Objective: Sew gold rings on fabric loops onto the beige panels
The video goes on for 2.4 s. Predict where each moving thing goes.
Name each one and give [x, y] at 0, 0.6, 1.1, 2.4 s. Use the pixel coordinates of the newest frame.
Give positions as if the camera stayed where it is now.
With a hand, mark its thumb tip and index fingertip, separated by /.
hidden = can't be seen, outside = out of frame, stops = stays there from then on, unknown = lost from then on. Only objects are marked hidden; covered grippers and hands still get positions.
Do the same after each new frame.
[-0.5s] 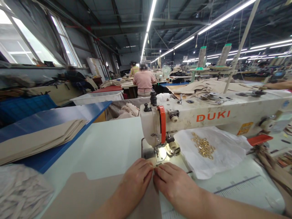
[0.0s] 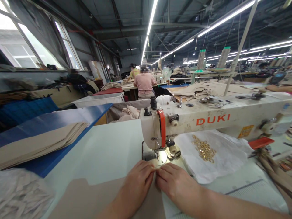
beige fabric panel: [103, 200] [114, 178] [119, 169] [110, 183]
left hand: [154, 169]/[158, 173] [156, 157]/[160, 162] [155, 155]/[159, 158] [152, 169]/[159, 161]
right hand: [158, 187]/[157, 183] [160, 174]/[159, 171] [158, 170]/[159, 168] [158, 178]/[158, 176]

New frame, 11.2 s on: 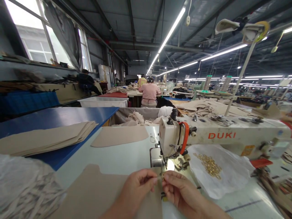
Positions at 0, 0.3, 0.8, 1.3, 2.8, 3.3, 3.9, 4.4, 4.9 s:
beige fabric panel: [103, 195] [103, 195] [103, 195] [103, 195] [103, 195] [105, 195] [101, 214] [104, 211] [105, 208]
small gold ring: [162, 177] [161, 176] [159, 178] [155, 185] [155, 181] [157, 181] [154, 180] hidden hidden
short beige fabric loop: [158, 178] [159, 179] [154, 180] [157, 184] [158, 181] [160, 182] [158, 180] [160, 177] hidden
left hand: [158, 180]/[159, 184] [159, 183]/[157, 183] [160, 180]/[157, 179] [155, 186]/[152, 186] [157, 184]/[153, 183] [152, 181]/[154, 176] [153, 184]/[157, 182] [158, 180]/[161, 188] [157, 181]/[161, 187]
right hand: [165, 176]/[163, 176] [161, 181]/[163, 179] [159, 177]/[160, 180] [156, 192]/[160, 186] [160, 185]/[159, 184] [166, 184]/[165, 189] [163, 180]/[160, 183] [163, 177]/[160, 180] [173, 214]/[167, 206]

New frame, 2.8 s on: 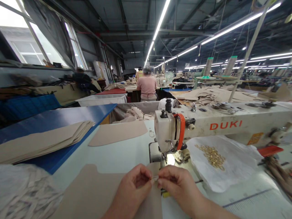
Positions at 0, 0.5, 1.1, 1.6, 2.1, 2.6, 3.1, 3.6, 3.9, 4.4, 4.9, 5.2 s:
beige fabric panel: [100, 195] [101, 196] [98, 216] [100, 213] [101, 210] [104, 205] [105, 205] [104, 207] [102, 208] [112, 195] [121, 182] [122, 180]
short beige fabric loop: [156, 178] [159, 178] [157, 176] [159, 173] hidden hidden hidden hidden hidden hidden hidden hidden
left hand: [154, 182]/[150, 181] [150, 178]/[152, 172] [152, 181]/[155, 178] [156, 177]/[160, 184] [155, 177]/[160, 184] [157, 176]/[159, 184] [158, 176]/[161, 182] [158, 176]/[160, 183] [156, 177]/[161, 182] [162, 169]/[166, 174] [164, 161]/[168, 163] [164, 160]/[168, 162]
right hand: [158, 182]/[157, 181] [165, 180]/[164, 186] [163, 175]/[160, 179] [162, 173]/[160, 176] [173, 210]/[167, 203] [162, 203]/[164, 203] [162, 203]/[163, 202] [161, 198]/[159, 193] [161, 199]/[160, 193] [167, 186]/[167, 183] [168, 176]/[168, 173] [168, 174]/[169, 172]

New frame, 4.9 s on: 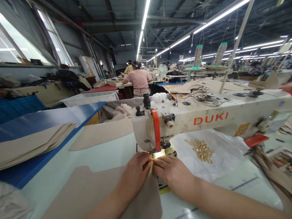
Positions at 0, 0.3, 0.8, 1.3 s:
right hand: [154, 176]/[154, 174] [155, 174]/[155, 172] [155, 176]/[154, 173] [154, 183]/[157, 182]

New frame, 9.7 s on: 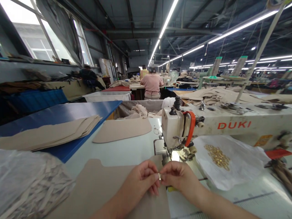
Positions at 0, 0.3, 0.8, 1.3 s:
left hand: [161, 173]/[156, 174] [161, 173]/[158, 173] [154, 181]/[155, 181] [159, 179]/[154, 176]
right hand: [159, 177]/[160, 177] [159, 172]/[160, 173] [160, 189]/[161, 181] [163, 177]/[164, 181]

